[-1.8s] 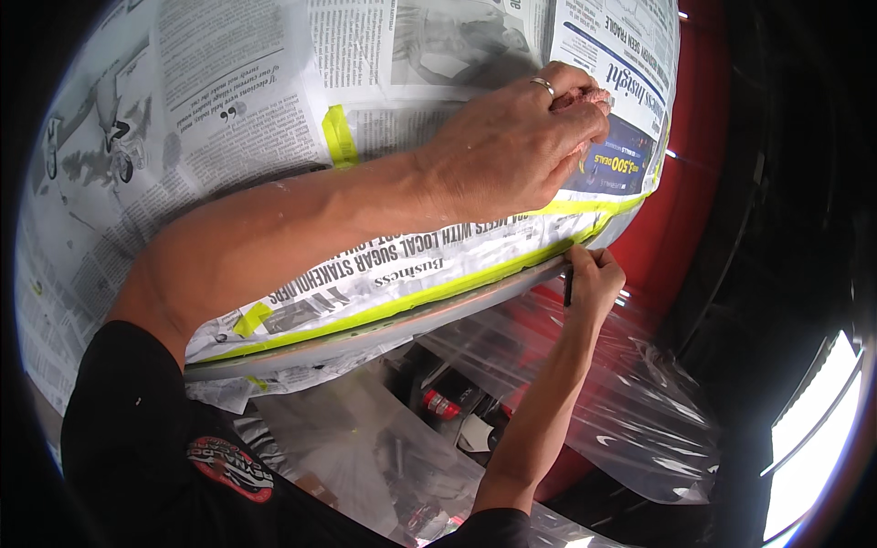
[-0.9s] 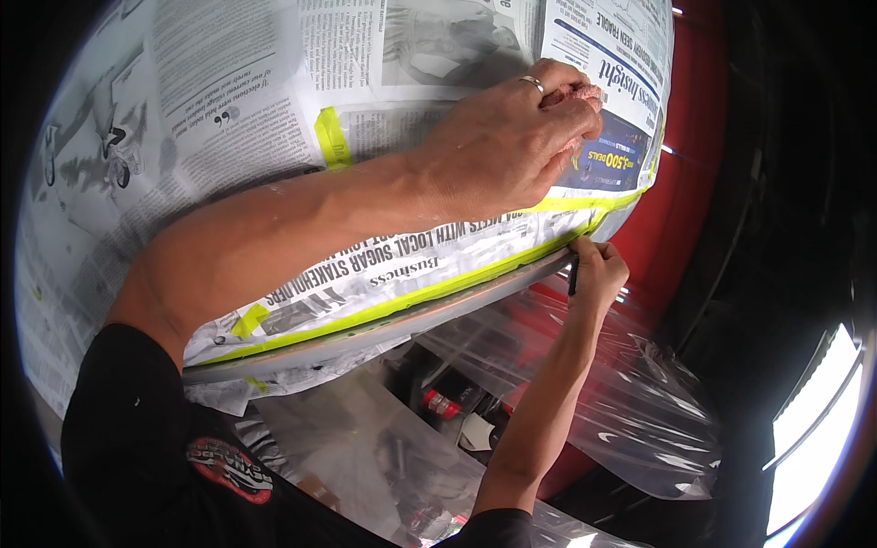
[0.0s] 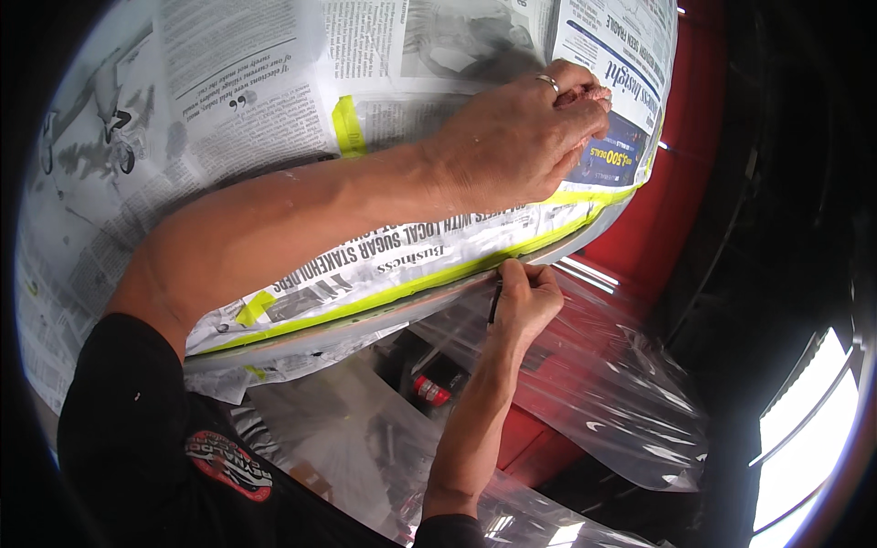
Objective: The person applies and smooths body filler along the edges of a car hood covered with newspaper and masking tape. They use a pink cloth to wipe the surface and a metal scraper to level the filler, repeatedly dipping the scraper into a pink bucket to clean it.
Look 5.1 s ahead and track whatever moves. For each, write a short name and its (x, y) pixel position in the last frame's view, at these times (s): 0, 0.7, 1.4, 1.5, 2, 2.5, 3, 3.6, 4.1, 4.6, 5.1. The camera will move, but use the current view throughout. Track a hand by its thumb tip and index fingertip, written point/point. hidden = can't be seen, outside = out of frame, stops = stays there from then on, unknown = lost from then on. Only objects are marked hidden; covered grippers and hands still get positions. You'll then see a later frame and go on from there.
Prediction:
pink cloth: (592, 99) (603, 101) (603, 101) (605, 103) (609, 110) (604, 106) (600, 108) (592, 106) (598, 107) (597, 102) (591, 105)
folded black sandpaper: (496, 296) (470, 306) hidden hidden hidden (517, 284) (493, 290) (461, 299) (551, 268) hidden hidden
left hand: (575, 148)/(597, 131) (594, 146)/(601, 130) (589, 147)/(591, 138) (590, 151)/(591, 145) (593, 156)/(596, 147) (587, 150)/(602, 145) stops
right hand: (517, 261)/(514, 270) (492, 271)/(488, 279) (281, 334)/(285, 345) (358, 314)/(353, 327) (309, 330)/(311, 339) (548, 257)/(539, 265) (477, 280)/(472, 288) (487, 276)/(481, 286) (575, 242)/(569, 252) (532, 260)/(527, 267) (504, 274)/(500, 281)

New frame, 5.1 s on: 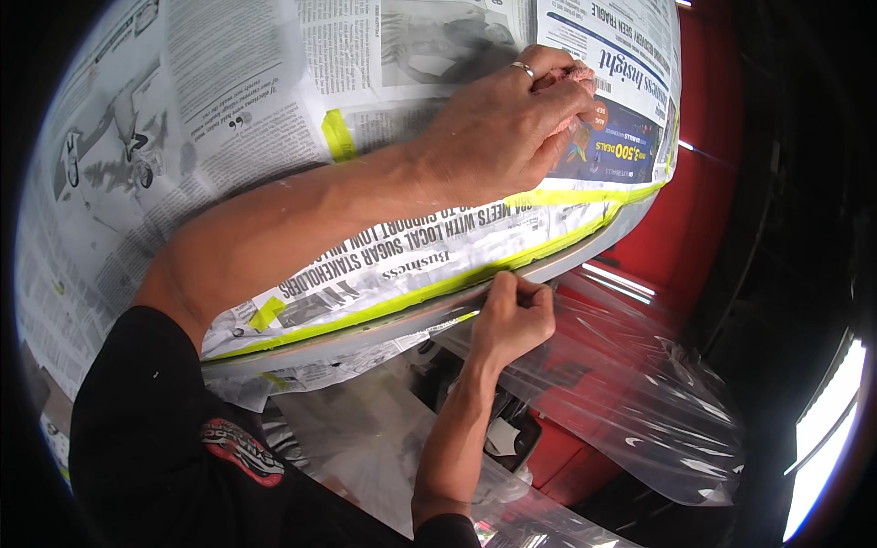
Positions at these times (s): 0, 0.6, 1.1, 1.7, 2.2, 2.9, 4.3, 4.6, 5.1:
folded black sandpaper: hidden (586, 255) (518, 293) (522, 291) (614, 255) (576, 250) (456, 305) (306, 347) (285, 367)
left hand: (574, 131)/(594, 114) (575, 138)/(590, 118) (569, 132)/(588, 113) (563, 128)/(586, 114) (568, 126)/(577, 115) (565, 123)/(576, 111) (576, 126)/(595, 94) (577, 125)/(583, 118) (573, 120)/(574, 121)
right hand: (518, 276)/(514, 284) (611, 227)/(606, 237) (551, 259)/(546, 268) (544, 259)/(543, 268) (625, 240)/(621, 236) (579, 244)/(576, 258) (450, 299)/(453, 312) (304, 345)/(311, 353) (275, 369)/(286, 367)

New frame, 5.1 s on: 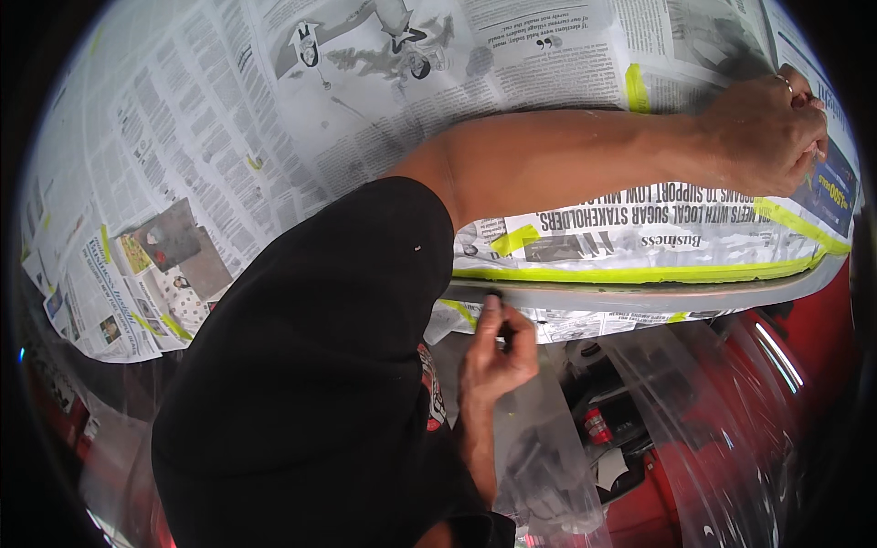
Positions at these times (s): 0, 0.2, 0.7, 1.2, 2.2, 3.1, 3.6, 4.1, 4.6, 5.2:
pink cloth: (815, 107) (818, 113) hidden hidden (763, 266) (820, 223) (788, 188) (639, 269) (526, 263) (761, 307)
folded black sandpaper: (496, 304) (562, 304) (455, 302) (536, 297) (735, 312) (829, 259) (768, 269) (664, 283) (530, 295) (784, 339)
left hand: (807, 146)/(806, 149) (810, 153)/(808, 156) (813, 158)/(812, 152) (812, 147)/(814, 144) (807, 242)/(798, 241) (776, 141)/(781, 133) unknown
right hand: (485, 303)/(497, 305) (559, 298)/(562, 306) (457, 289)/(463, 291) (517, 291)/(521, 298) (758, 284)/(765, 276) (822, 228)/(823, 235) (763, 173)/(774, 190) (614, 257)/(655, 265) (504, 278)/(533, 271) (774, 325)/(788, 312)

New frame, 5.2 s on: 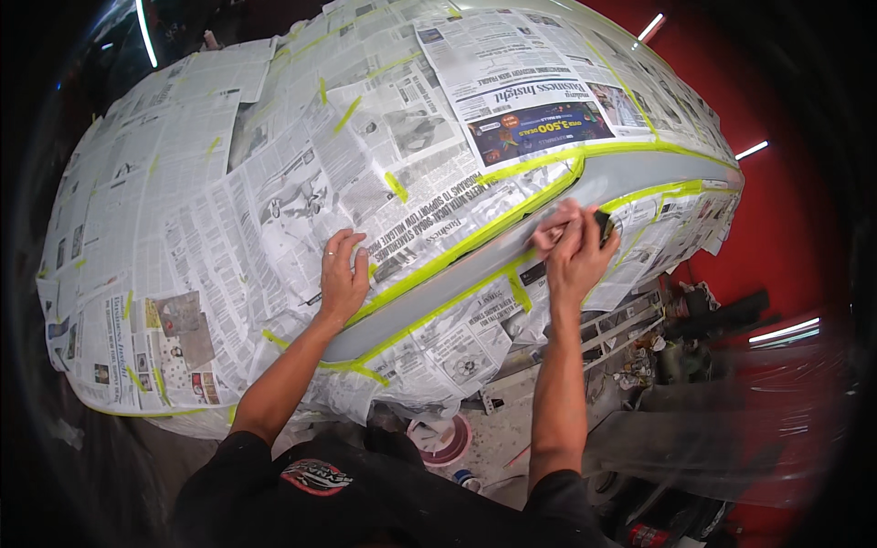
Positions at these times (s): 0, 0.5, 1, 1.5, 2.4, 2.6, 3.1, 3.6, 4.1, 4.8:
pink cloth: (554, 227) (547, 229) (386, 317) (365, 258) (362, 261) (364, 261) (364, 249) hidden hidden hidden
folded black sandpaper: (602, 226) (578, 202) (411, 316) (527, 292) (522, 338) (487, 413) (419, 482) (420, 433) (421, 429) (443, 446)
left hand: (367, 247)/(368, 232) (351, 279)/(347, 257) (385, 333)/(384, 309) (375, 268)/(365, 251) (373, 271)/(364, 254) (368, 269)/(360, 251) (368, 257)/(361, 238) (317, 226)/(312, 199) (302, 228)/(296, 198) (316, 223)/(313, 194)
right hand: (575, 225)/(582, 211) (558, 212)/(559, 193) (398, 328)/(404, 308) (532, 277)/(530, 277) (538, 320)/(533, 323) (499, 404)/(492, 412) (426, 477)/(431, 477) (420, 434)/(424, 437) (420, 429)/(418, 431) (446, 448)/(447, 448)

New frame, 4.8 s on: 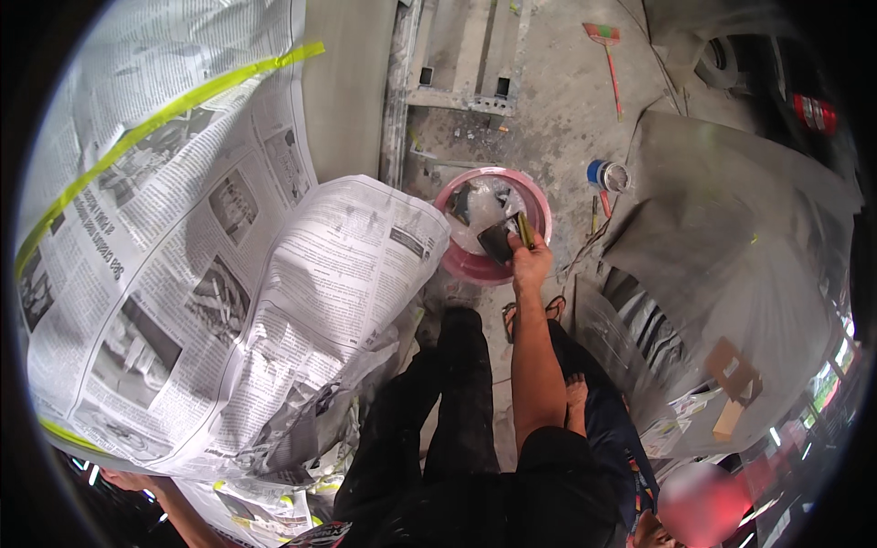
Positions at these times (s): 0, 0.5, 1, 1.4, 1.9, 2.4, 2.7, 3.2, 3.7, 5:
pink cloth: hidden hidden hidden (100, 439) (102, 419) (90, 409) (99, 411) (178, 516) (311, 540) (106, 410)
folded black sandpaper: (504, 237) (509, 213) (478, 328) (459, 390) (490, 443) hidden hidden hidden (442, 413) (479, 451)
left hand: (109, 451)/(94, 449) (109, 440)/(91, 440) (113, 446)/(91, 440) (102, 443)/(93, 424) (99, 417)/(94, 410) (95, 404)/(81, 407) (98, 404)/(84, 410) (177, 523)/(172, 513) (290, 545)/(284, 539) (105, 414)/(100, 403)
right hand: (511, 235)/(514, 231) (514, 207)/(512, 192) (476, 237)/(485, 239) (458, 409)/(472, 389) (478, 458)/(495, 438) (484, 432)/(516, 415) (478, 440)/(508, 417) (454, 421)/(476, 388) (442, 436)/(460, 407) (478, 459)/(489, 437)

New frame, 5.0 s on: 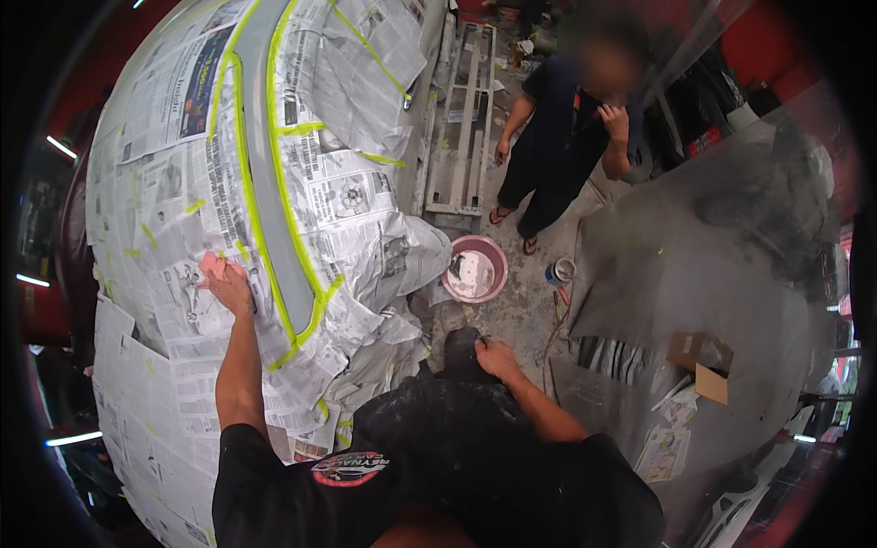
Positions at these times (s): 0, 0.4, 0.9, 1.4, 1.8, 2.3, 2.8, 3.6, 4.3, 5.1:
pink cloth: (219, 267) (221, 267) (225, 268) (225, 265) (225, 268) (225, 271) (224, 267) (225, 269) (222, 271) (260, 56)
folded black sandpaper: (480, 348) (435, 261) (275, 137) (272, 125) (273, 144) (271, 152) (269, 142) (270, 135) (359, 207) (511, 238)
left hand: (222, 265)/(214, 264) (238, 260)/(217, 265) (242, 264)/(220, 268) (243, 265)/(220, 269) (241, 265)/(219, 268) (242, 266)/(221, 269) (242, 266)/(222, 270) (241, 266)/(222, 270) (232, 274)/(219, 273) (281, 43)/(253, 38)
right hand: (479, 342)/(486, 346) (428, 264)/(435, 255) (282, 150)/(264, 125) (277, 142)/(261, 122) (274, 151)/(260, 128) (272, 151)/(261, 124) (272, 156)/(260, 129) (273, 152)/(260, 128) (363, 220)/(347, 194) (502, 239)/(507, 239)

